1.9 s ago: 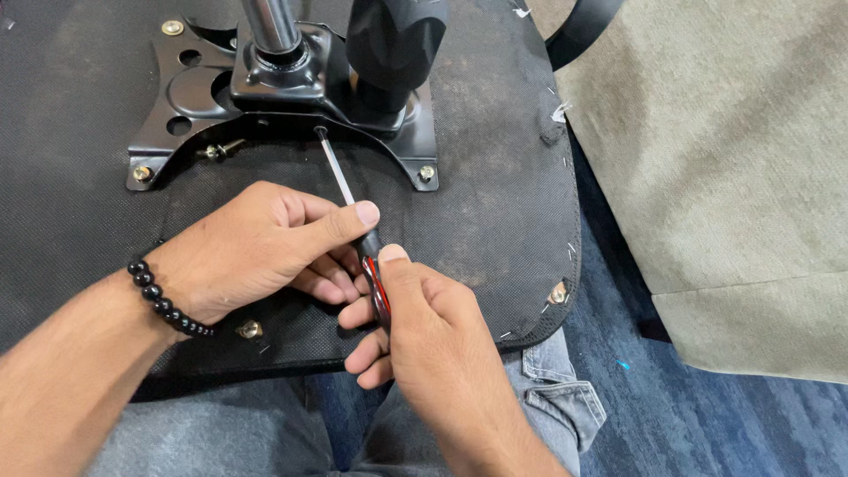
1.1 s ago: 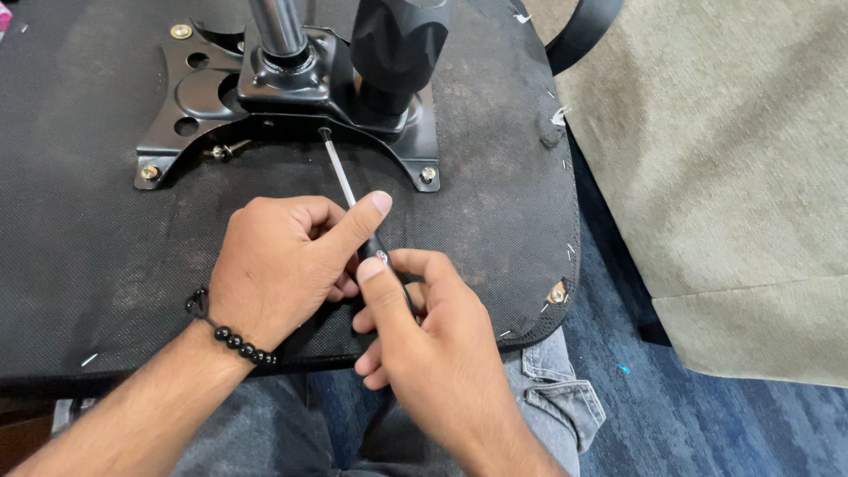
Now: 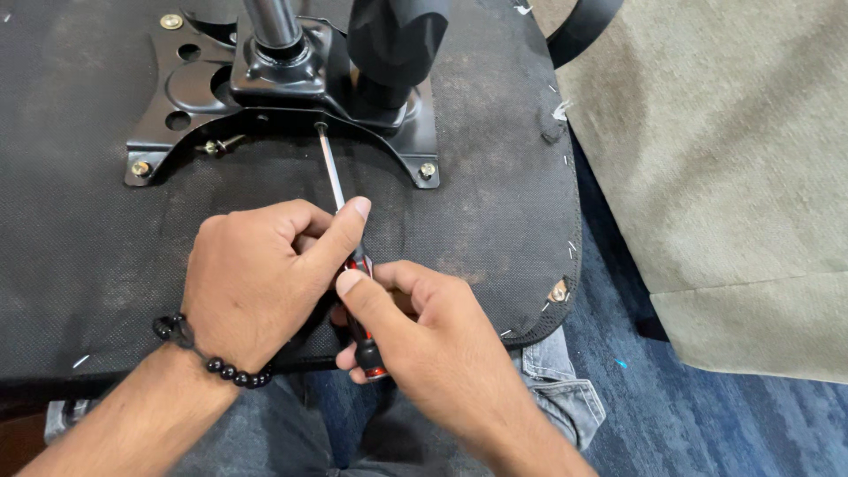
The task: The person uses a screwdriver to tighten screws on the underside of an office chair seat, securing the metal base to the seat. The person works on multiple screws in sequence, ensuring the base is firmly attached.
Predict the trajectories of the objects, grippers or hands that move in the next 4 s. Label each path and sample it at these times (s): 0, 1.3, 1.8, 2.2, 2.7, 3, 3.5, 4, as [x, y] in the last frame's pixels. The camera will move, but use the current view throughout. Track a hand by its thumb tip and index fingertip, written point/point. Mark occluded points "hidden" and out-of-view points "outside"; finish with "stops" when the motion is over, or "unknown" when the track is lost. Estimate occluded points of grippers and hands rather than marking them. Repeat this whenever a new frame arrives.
left hand: [358, 211]/[340, 242] [377, 214]/[333, 272] [376, 213]/[327, 271] [377, 221]/[353, 265] [373, 216]/[332, 276] [376, 219]/[329, 272] [381, 211]/[327, 271] [357, 185]/[338, 251]
right hand: [343, 276]/[335, 309] [324, 279]/[343, 303] [326, 290]/[348, 299] [358, 260]/[340, 298] [328, 254]/[306, 309] [320, 287]/[363, 304] [314, 291]/[374, 280] [341, 261]/[337, 290]

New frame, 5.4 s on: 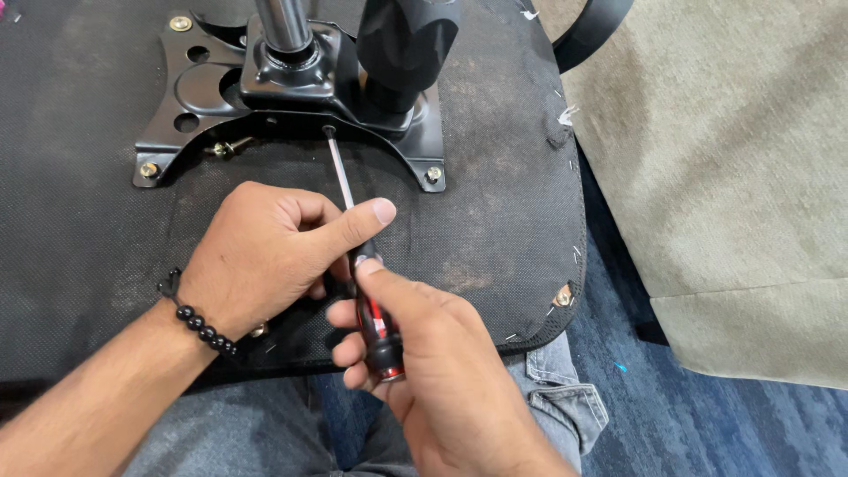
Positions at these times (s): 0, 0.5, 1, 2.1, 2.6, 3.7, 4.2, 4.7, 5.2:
red and black screwdriver: [364, 256] [367, 258] [364, 258] [346, 262] [349, 265] [352, 262] [363, 256] [356, 252] [367, 259]
left hand: [387, 208]/[348, 270] [382, 210]/[354, 273] [382, 206]/[352, 273] [379, 202]/[349, 274] [390, 206]/[345, 273] [374, 200]/[336, 271] [376, 205]/[381, 291] [348, 203]/[402, 266] [357, 201]/[412, 246]
right hand: [373, 259]/[335, 291] [357, 255]/[338, 289] [350, 269]/[346, 296] [355, 264]/[331, 309] [372, 268]/[326, 314] [381, 253]/[316, 291] [389, 235]/[340, 286] [347, 263]/[338, 270] [403, 241]/[356, 265]

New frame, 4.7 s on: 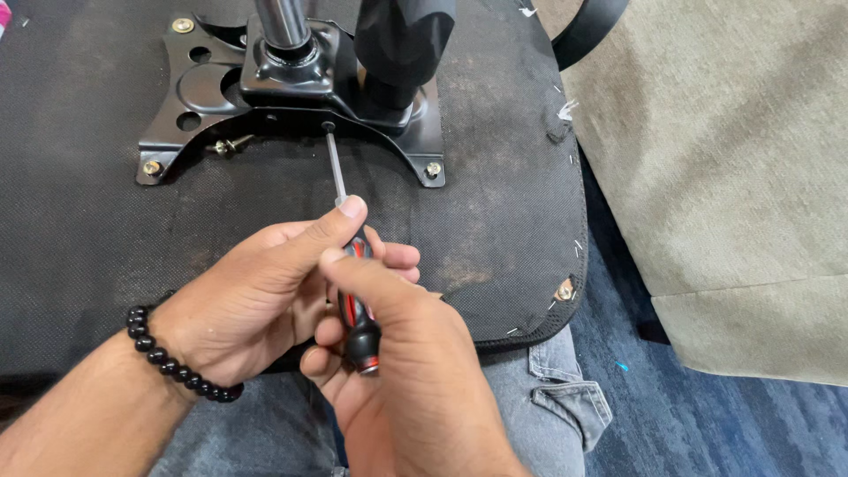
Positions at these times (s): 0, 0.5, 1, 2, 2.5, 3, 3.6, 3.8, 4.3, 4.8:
red and black screwdriver: [355, 249] [366, 256] [368, 255] [372, 256] [365, 255] [375, 258] [372, 255] [368, 261] [362, 262] [371, 262]
left hand: [347, 201]/[401, 264] [356, 198]/[410, 244] [351, 200]/[400, 251] [360, 207]/[414, 242] [350, 213]/[388, 251] [369, 209]/[396, 260] [365, 209]/[391, 264] [385, 196]/[418, 272] [367, 204]/[408, 264] [367, 208]/[411, 271]
right hand: [346, 261]/[337, 268] [401, 239]/[355, 262] [397, 261]/[351, 286] [396, 243]/[345, 283] [361, 260]/[354, 280] [354, 280]/[378, 283] [361, 270]/[366, 299] [400, 259]/[352, 308] [398, 258]/[341, 304] [395, 263]/[350, 317]

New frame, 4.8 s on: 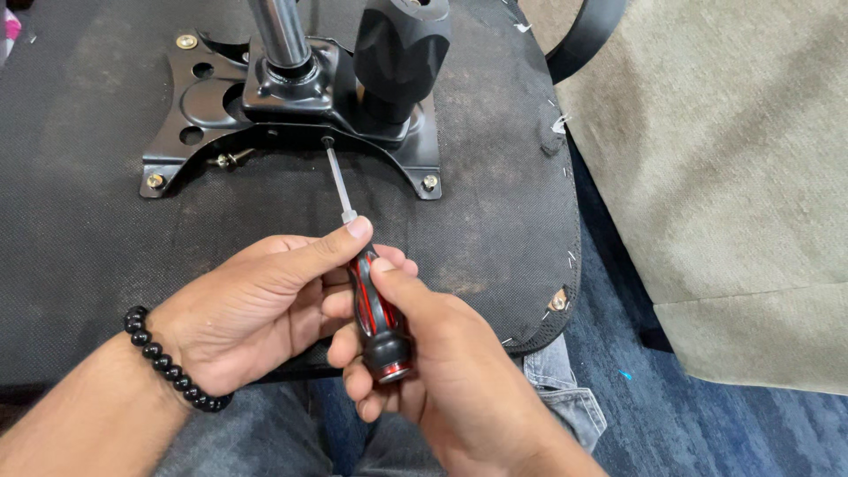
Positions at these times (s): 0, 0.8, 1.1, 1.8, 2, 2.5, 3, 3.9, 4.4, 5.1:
red and black screwdriver: [366, 266] [362, 264] [370, 258] [384, 256] [374, 261] [367, 265] [357, 264] [348, 266] [365, 259] [362, 260]
left hand: [361, 214]/[405, 275] [361, 217]/[385, 259] [361, 218]/[398, 265] [351, 226]/[381, 263] [370, 217]/[409, 265] [362, 211]/[411, 265] [358, 201]/[405, 258] [345, 218]/[383, 266] [345, 217]/[384, 259] [340, 222]/[379, 256]
right hand: [390, 267]/[346, 320] [346, 289]/[383, 321] [381, 256]/[353, 315] [376, 263]/[381, 292] [404, 262]/[365, 321] [393, 260]/[354, 312] [388, 254]/[346, 313] [322, 291]/[340, 319] [358, 268]/[377, 302] [362, 270]/[360, 322]

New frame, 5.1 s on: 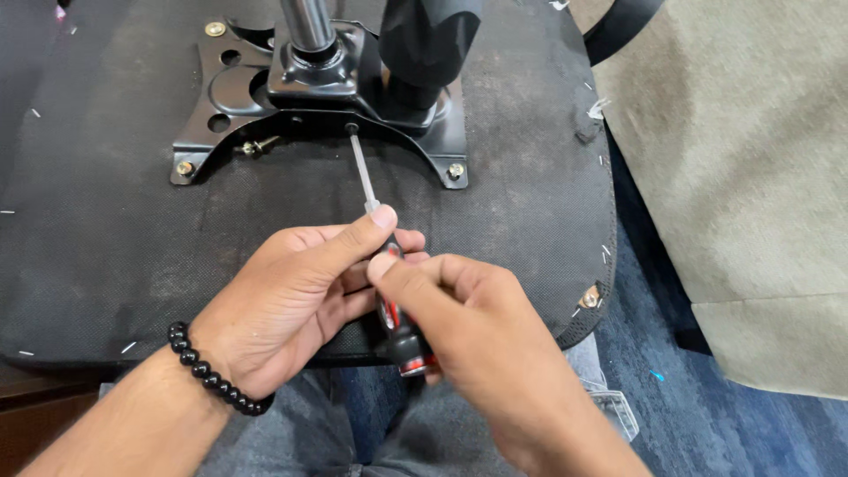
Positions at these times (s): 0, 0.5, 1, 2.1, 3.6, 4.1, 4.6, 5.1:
red and black screwdriver: [388, 254] [388, 255] [387, 253] [371, 259] [378, 255] [364, 259] [374, 258] [405, 252]
left hand: [366, 215]/[405, 251] [370, 216]/[409, 263] [369, 212]/[409, 261] [364, 188]/[424, 260] [371, 205]/[422, 251] [367, 200]/[417, 248] [369, 207]/[406, 265] [376, 212]/[404, 262]
right hand: [388, 264]/[386, 317] [389, 259]/[385, 304] [406, 265]/[389, 320] [387, 252]/[359, 317] [380, 269]/[386, 327] [341, 290]/[372, 318] [343, 266]/[345, 278] [375, 263]/[419, 278]

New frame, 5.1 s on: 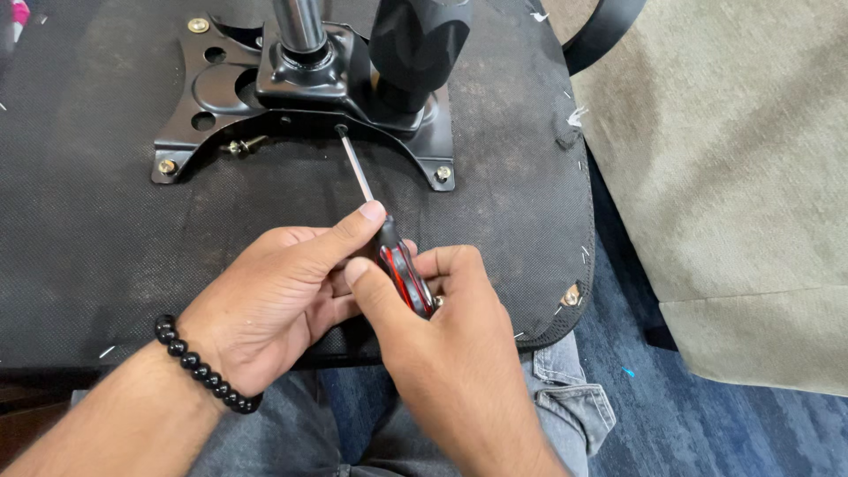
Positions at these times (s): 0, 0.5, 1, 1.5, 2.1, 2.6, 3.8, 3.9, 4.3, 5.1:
red and black screwdriver: [392, 252] [373, 259] [359, 261] [356, 261] [343, 260] [347, 265] [365, 260] [368, 260] [363, 259] [329, 258]
left hand: [363, 212]/[390, 262] [382, 227]/[366, 275] [378, 204]/[351, 281] [362, 199]/[339, 262] [365, 201]/[359, 263] [382, 205]/[355, 266] [367, 199]/[351, 276] [362, 193]/[355, 276] [348, 194]/[338, 286] [338, 435]/[355, 298]
right hand: [363, 262]/[406, 277] [356, 271]/[381, 310] [338, 268]/[332, 306] [372, 259]/[328, 292] [342, 282]/[342, 323] [314, 289]/[332, 317] [397, 256]/[340, 300] [399, 243]/[329, 291] [389, 260]/[350, 310] [362, 236]/[293, 287]

